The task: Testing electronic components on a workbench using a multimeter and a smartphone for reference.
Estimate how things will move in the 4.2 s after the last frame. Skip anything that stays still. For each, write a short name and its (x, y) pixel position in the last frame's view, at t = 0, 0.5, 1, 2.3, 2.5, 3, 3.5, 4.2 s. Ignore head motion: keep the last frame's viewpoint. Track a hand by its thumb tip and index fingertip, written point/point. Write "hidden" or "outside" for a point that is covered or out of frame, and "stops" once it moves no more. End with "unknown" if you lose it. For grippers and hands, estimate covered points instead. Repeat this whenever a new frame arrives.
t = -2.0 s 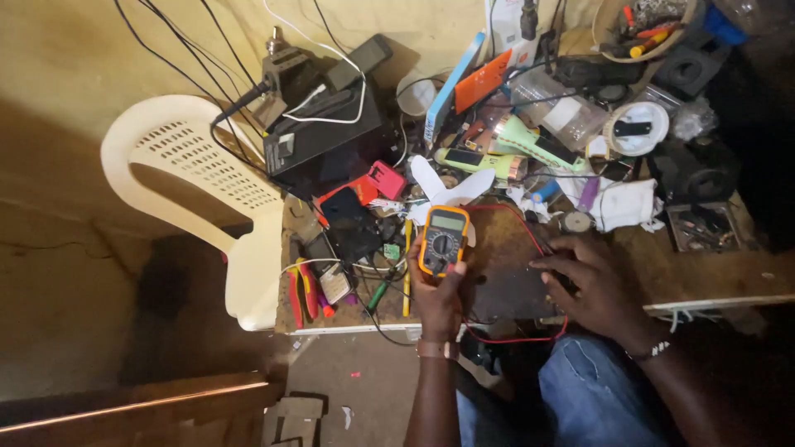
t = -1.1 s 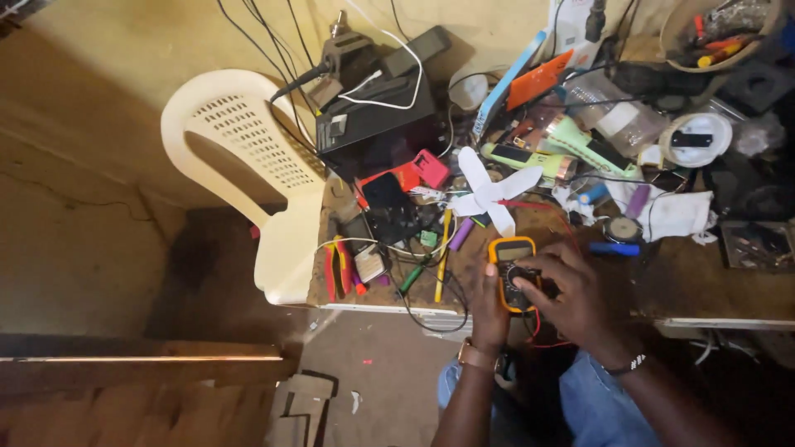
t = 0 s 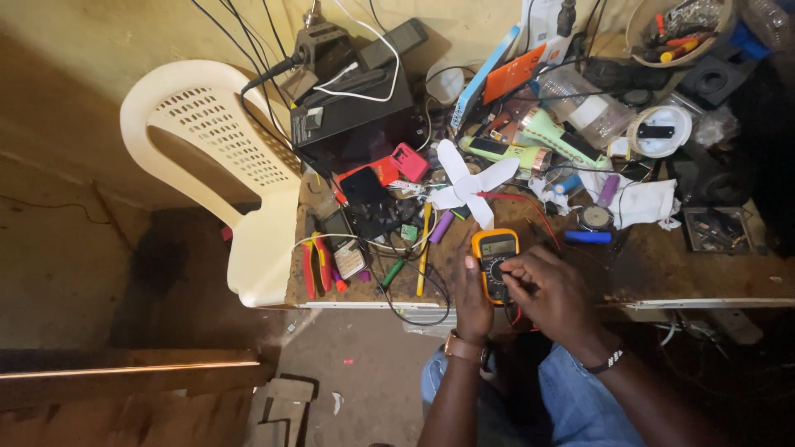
orange digital multimeter: (497, 263) (489, 253) (489, 247) (491, 252) (487, 248) (509, 261) (502, 256) (502, 256)
left hand: (466, 256)/(475, 227) (509, 250)/(477, 221) (499, 246)/(476, 218) (502, 249)/(484, 225) (486, 243)/(472, 224) (511, 245)/(477, 229) (384, 184)/(345, 177) (396, 188)/(347, 190)
right hand: (503, 281)/(502, 268) (559, 274)/(553, 262) (576, 273)/(566, 262) (577, 268)/(568, 259) (577, 270)/(567, 259) (563, 271)/(557, 259) stops

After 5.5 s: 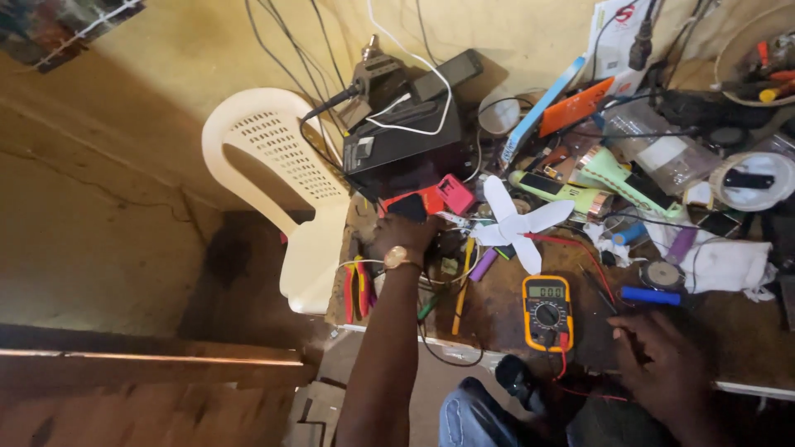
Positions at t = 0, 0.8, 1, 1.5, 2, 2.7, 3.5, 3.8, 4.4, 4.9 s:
black smartphone: (409, 210) (407, 217) (404, 220) (404, 215) (408, 228) (412, 213) (438, 253) (462, 300) (477, 296) (474, 292)
left hand: (444, 222)/(389, 222) (429, 229)/(398, 227) (400, 203)/(391, 230) (434, 220)/(409, 233) (406, 219)/(390, 233) (432, 224)/(393, 217) (454, 282)/(403, 227) (428, 297)/(392, 263) outside/(404, 429) outside/(416, 446)
right hand: (620, 334)/(610, 323) (613, 329)/(604, 321) (610, 332)/(600, 319) (606, 333)/(598, 322) (610, 332)/(601, 326) (617, 335)/(607, 323) (492, 284)/(481, 262) (467, 290)/(442, 290) (482, 298)/(442, 292) (486, 295)/(451, 290)

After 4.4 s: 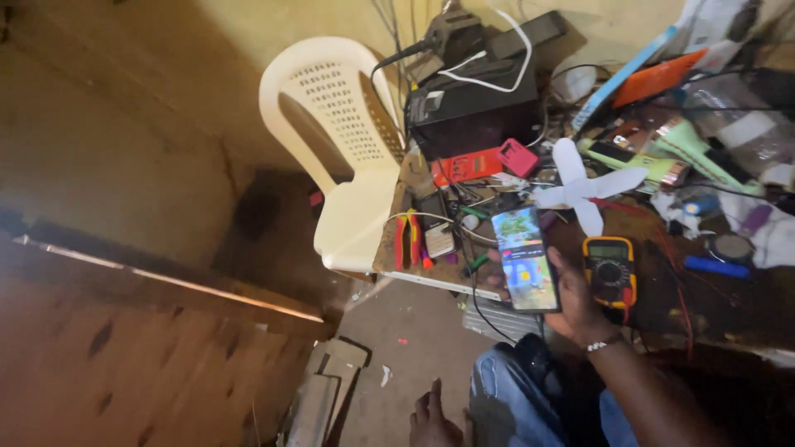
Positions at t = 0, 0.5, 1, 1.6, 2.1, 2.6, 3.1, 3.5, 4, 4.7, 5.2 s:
left hand: (466, 413)/(437, 379) (463, 410)/(448, 394) (462, 409)/(451, 398) (465, 406)/(450, 399) (466, 406)/(450, 397) (465, 404)/(452, 398) (466, 399)/(449, 398) (466, 406)/(452, 398) (494, 318)/(474, 288) (522, 301)/(498, 252) (532, 299)/(502, 251)
right hand: (552, 249)/(506, 244) (550, 250)/(509, 246) (535, 283)/(523, 231) (533, 282)/(516, 244) (534, 281)/(520, 246) (532, 282)/(519, 245) (536, 285)/(520, 247) (534, 284)/(520, 246) (534, 281)/(522, 249) (537, 285)/(530, 242) (541, 295)/(535, 257)

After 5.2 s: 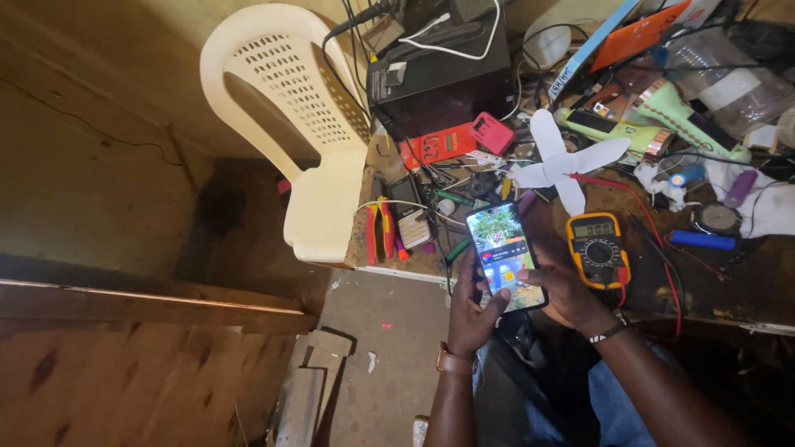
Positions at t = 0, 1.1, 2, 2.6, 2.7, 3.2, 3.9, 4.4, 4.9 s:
black smartphone: (507, 258) (511, 256) (506, 258) (504, 258) (505, 257) (504, 257) (505, 257) (507, 251) (521, 251)
left hand: (510, 291)/(476, 240) (514, 289)/(479, 240) (471, 270)/(493, 243) (472, 271)/(494, 248) (471, 272)/(494, 248) (473, 272)/(492, 245) (488, 281)/(489, 245) (489, 275)/(472, 233) (487, 267)/(484, 231)
right hand: (520, 279)/(511, 239) (515, 276)/(507, 237) (520, 279)/(505, 242) (516, 277)/(500, 238) (515, 280)/(502, 237) (517, 278)/(503, 240) (521, 273)/(500, 238) (532, 254)/(506, 247) (536, 250)/(514, 245)

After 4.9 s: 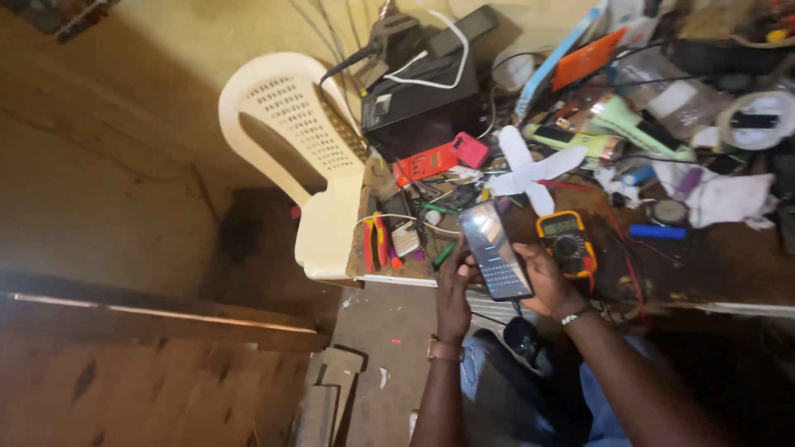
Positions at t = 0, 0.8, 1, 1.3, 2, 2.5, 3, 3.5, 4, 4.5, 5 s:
black smartphone: (496, 251) (493, 252) (492, 253) (493, 253) (493, 254) (494, 252) (471, 232) (467, 225) (490, 274) (485, 276) (476, 240)
left hand: (462, 265)/(461, 235) (459, 266)/(458, 241) (463, 267)/(459, 241) (467, 271)/(460, 240) (468, 272)/(460, 241) (475, 268)/(465, 242) (510, 257)/(477, 245) (494, 244)/(470, 236) (471, 272)/(465, 254) (434, 289)/(440, 260) (431, 239)/(438, 220)
right hand: (512, 251)/(492, 248) (522, 246)/(508, 250) (509, 243)/(488, 244) (512, 239)/(486, 241) (515, 248)/(494, 248) (521, 247)/(506, 248) (509, 234)/(473, 257) (536, 283)/(504, 256) (519, 271)/(497, 259) (511, 268)/(463, 286) (498, 229)/(481, 235)

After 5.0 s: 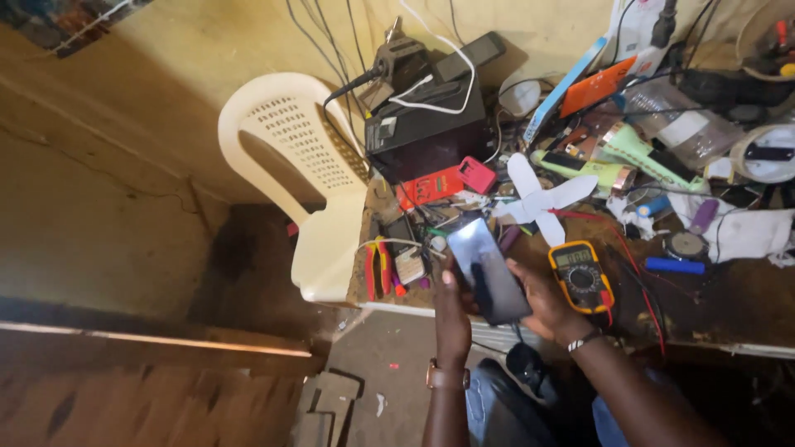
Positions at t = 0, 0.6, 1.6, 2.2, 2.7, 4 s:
left hand: (443, 272)/(449, 250) (450, 283)/(455, 252) (462, 294)/(455, 258) (485, 295)/(456, 255) (476, 296)/(455, 257) (464, 295)/(461, 257)
right hand: (509, 258)/(491, 263) (537, 277)/(523, 270) (510, 274)/(494, 264) (524, 286)/(505, 267) (522, 293)/(495, 265) (520, 275)/(501, 271)

